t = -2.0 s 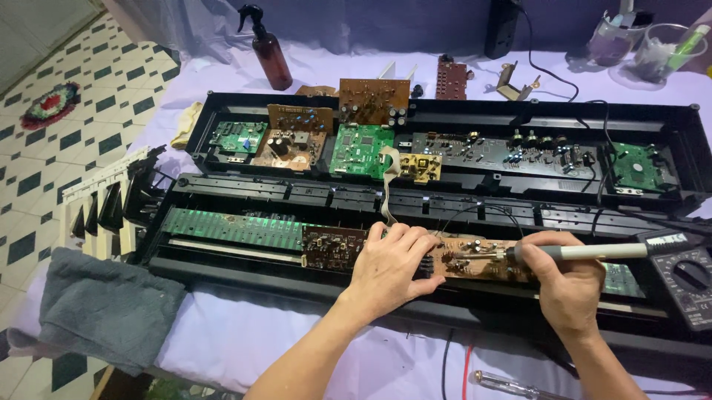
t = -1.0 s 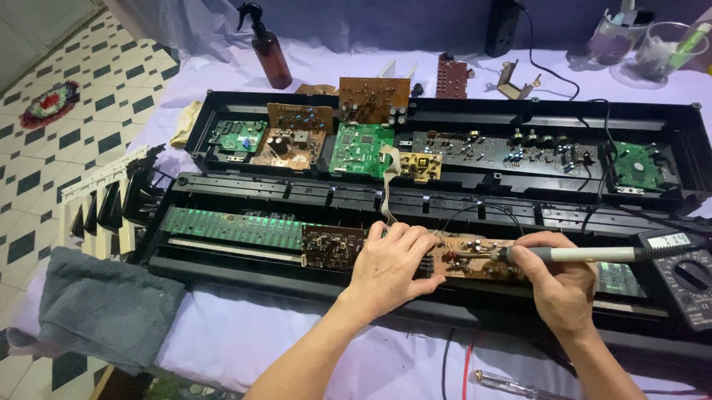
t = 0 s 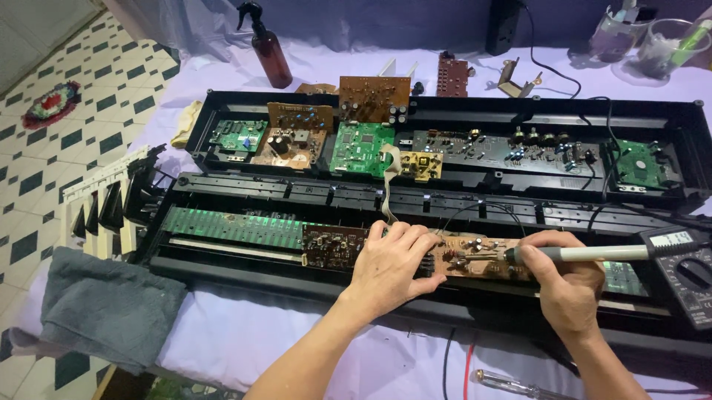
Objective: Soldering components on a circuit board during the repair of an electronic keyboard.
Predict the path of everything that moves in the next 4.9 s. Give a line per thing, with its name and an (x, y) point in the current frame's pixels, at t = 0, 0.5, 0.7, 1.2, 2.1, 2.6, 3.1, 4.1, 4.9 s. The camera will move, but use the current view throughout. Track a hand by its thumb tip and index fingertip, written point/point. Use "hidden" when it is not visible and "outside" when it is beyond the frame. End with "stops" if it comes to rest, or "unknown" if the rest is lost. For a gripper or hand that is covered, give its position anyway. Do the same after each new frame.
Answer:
soldering iron with white and grey handle: (575, 254) (574, 257) (573, 252) (565, 267) (567, 256) (565, 252) (566, 252) (573, 255) (598, 249)
right hand: (527, 245)/(526, 250) (526, 248)/(523, 249) (525, 244)/(524, 247) (513, 255)/(518, 254) (519, 247)/(519, 245) (517, 245)/(518, 242) (517, 245)/(518, 241) (526, 247)/(523, 250) (550, 238)/(548, 242)

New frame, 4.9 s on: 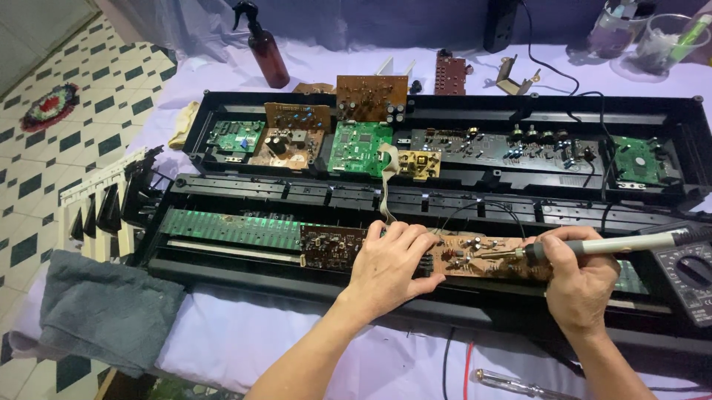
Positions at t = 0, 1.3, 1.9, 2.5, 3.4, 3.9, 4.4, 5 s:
soldering iron with white and grey handle: (597, 247) (571, 248) (569, 253) (566, 258) (565, 262) (559, 269) (585, 262) (583, 257)
right hand: (549, 237)/(547, 241) (522, 242)/(522, 246) (523, 244)/(521, 245) (518, 248)/(516, 247) (515, 252)/(515, 251) (510, 256)/(513, 254) (535, 249)/(530, 248) (533, 244)/(532, 248)

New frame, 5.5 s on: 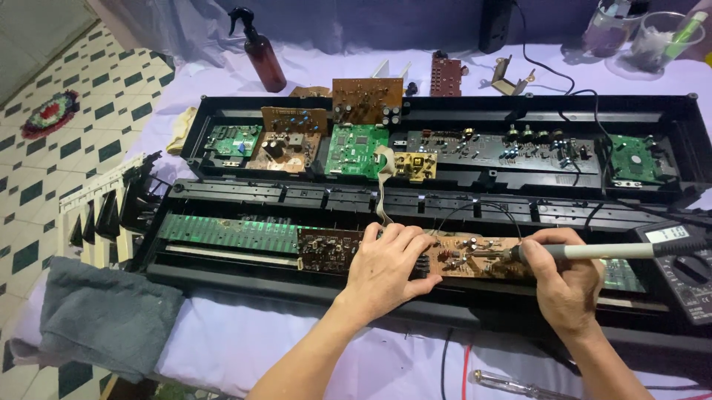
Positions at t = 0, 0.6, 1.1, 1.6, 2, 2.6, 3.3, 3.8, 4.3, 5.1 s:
soldering iron with white and grey handle: (581, 252) (584, 250) (590, 252) (564, 260) (547, 283) (551, 275) (528, 294) (536, 289) (526, 301) (520, 305)
right hand: (531, 241)/(531, 245) (536, 242)/(534, 246) (537, 239)/(532, 245) (513, 253)/(511, 248) (498, 265)/(501, 263) (501, 260)/(501, 255) (481, 270)/(488, 269) (489, 269)/(495, 270) (479, 277)/(486, 275) (473, 285)/(481, 276)

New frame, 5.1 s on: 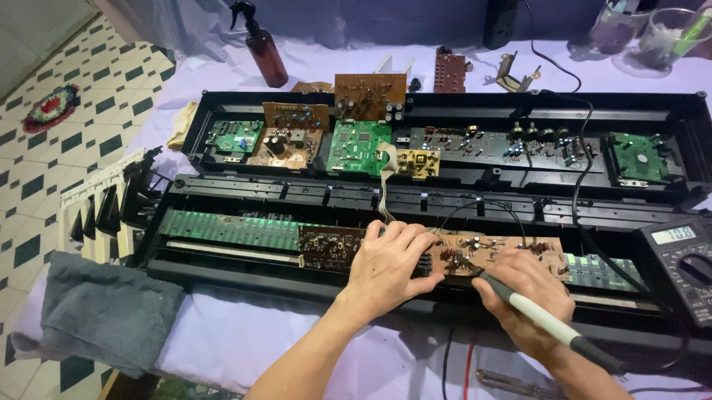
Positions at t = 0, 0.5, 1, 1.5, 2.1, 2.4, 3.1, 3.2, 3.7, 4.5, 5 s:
soldering iron with white and grey handle: (524, 306) (530, 304) (529, 300) (599, 257) (587, 248) (592, 247) (582, 248) (582, 249) (586, 249) (588, 248) (591, 246)
right hand: (476, 284)/(484, 276) (482, 280)/(492, 273) (481, 278)/(489, 270) (550, 242)/(546, 247) (535, 238)/(535, 243) (541, 235)/(541, 242) (530, 238)/(531, 245) (532, 238)/(530, 245) (536, 237)/(534, 246) (535, 236)/(534, 245) (540, 234)/(540, 241)

